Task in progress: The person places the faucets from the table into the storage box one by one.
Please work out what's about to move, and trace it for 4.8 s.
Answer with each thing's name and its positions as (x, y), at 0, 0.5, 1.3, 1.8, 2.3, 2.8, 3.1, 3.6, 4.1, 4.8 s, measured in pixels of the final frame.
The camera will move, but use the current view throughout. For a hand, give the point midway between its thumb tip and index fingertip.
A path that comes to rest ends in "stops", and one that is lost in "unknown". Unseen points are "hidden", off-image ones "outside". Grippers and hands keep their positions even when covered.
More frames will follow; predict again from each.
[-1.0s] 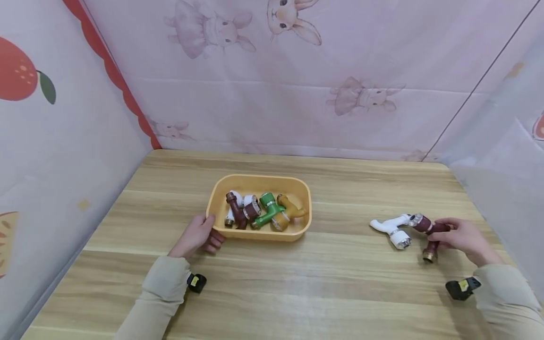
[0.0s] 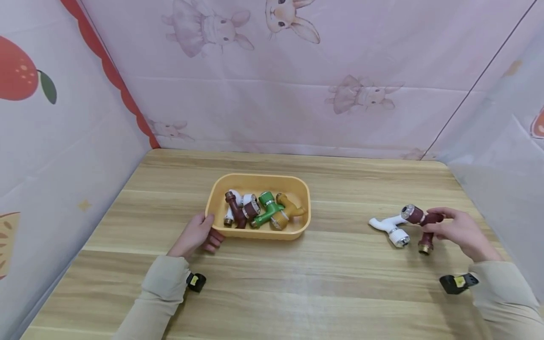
maroon plastic faucet: (425, 223) (418, 218) (399, 205) (385, 199) (373, 193) (369, 191) (365, 190) (359, 187) (352, 186) (339, 181)
right hand: (419, 219) (412, 213) (394, 199) (379, 193) (367, 186) (363, 186) (359, 184) (352, 182) (346, 180) (333, 176)

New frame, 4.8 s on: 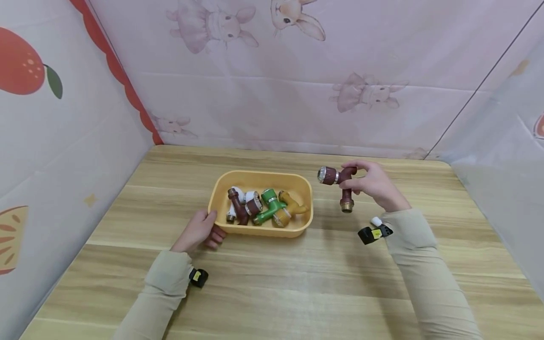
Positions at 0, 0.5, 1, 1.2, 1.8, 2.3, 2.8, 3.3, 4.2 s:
maroon plastic faucet: (343, 181) (334, 178) (318, 184) (314, 185) (301, 185) (291, 188) (283, 187) (277, 192) (275, 198)
right hand: (337, 176) (328, 174) (313, 178) (308, 179) (296, 180) (286, 183) (278, 181) (272, 188) (272, 195)

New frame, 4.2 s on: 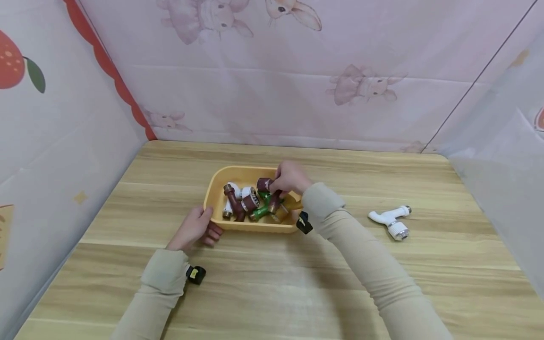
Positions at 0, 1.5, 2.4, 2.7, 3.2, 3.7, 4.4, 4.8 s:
right hand: (270, 188) (287, 173) (312, 176) (319, 178) (330, 181) (345, 184) (368, 192) (374, 200)

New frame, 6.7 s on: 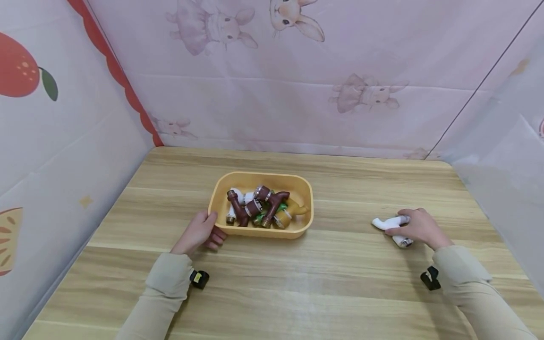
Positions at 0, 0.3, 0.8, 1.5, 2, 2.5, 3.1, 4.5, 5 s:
white plastic faucet: (394, 226) (395, 226) (396, 223) (394, 214) (390, 210) (378, 203) (366, 197) (336, 184) (321, 181)
right hand: (386, 224) (388, 223) (388, 219) (388, 211) (384, 206) (371, 199) (360, 193) (331, 181) (317, 176)

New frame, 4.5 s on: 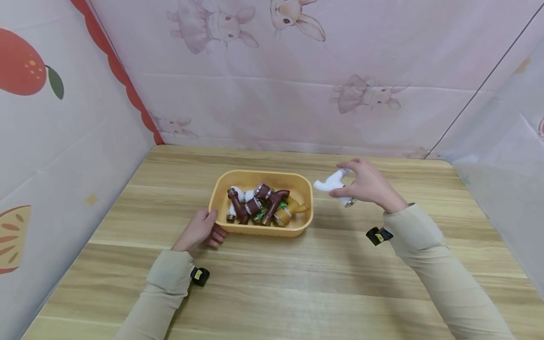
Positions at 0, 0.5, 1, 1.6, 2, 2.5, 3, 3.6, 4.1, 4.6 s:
white plastic faucet: (335, 183) (321, 179) (307, 176) (289, 177) (275, 178) (262, 178) (250, 184) (246, 190) (246, 199) (247, 197)
right hand: (331, 180) (316, 175) (303, 172) (284, 174) (270, 174) (257, 175) (246, 179) (242, 187) (246, 185) (261, 181)

